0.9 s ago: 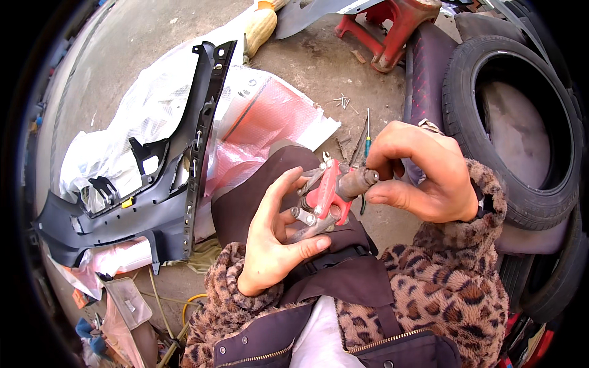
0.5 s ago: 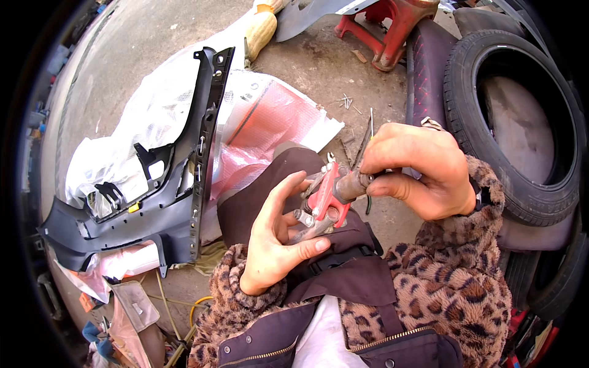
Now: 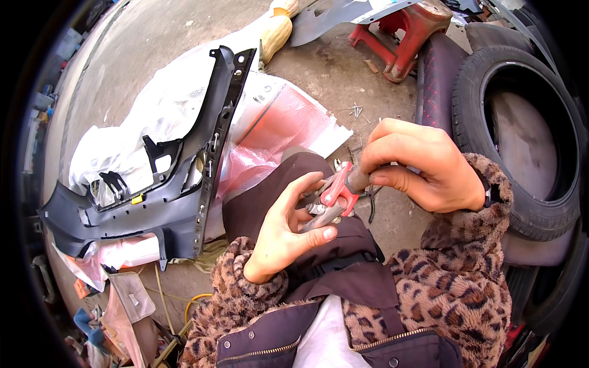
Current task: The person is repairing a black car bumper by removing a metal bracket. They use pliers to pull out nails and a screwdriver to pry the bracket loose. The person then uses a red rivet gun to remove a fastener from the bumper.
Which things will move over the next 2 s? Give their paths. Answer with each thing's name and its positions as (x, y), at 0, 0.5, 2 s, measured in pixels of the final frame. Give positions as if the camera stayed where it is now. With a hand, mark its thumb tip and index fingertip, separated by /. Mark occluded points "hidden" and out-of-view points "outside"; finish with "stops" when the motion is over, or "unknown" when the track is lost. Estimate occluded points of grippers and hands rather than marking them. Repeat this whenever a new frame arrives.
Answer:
red rivet gun: (336, 192) (332, 189) (328, 184)
left hand: (337, 233)/(317, 175) (335, 227)/(317, 173) (330, 221)/(314, 172)
right hand: (368, 187)/(375, 161) (375, 171)/(372, 157) (431, 116)/(394, 106)

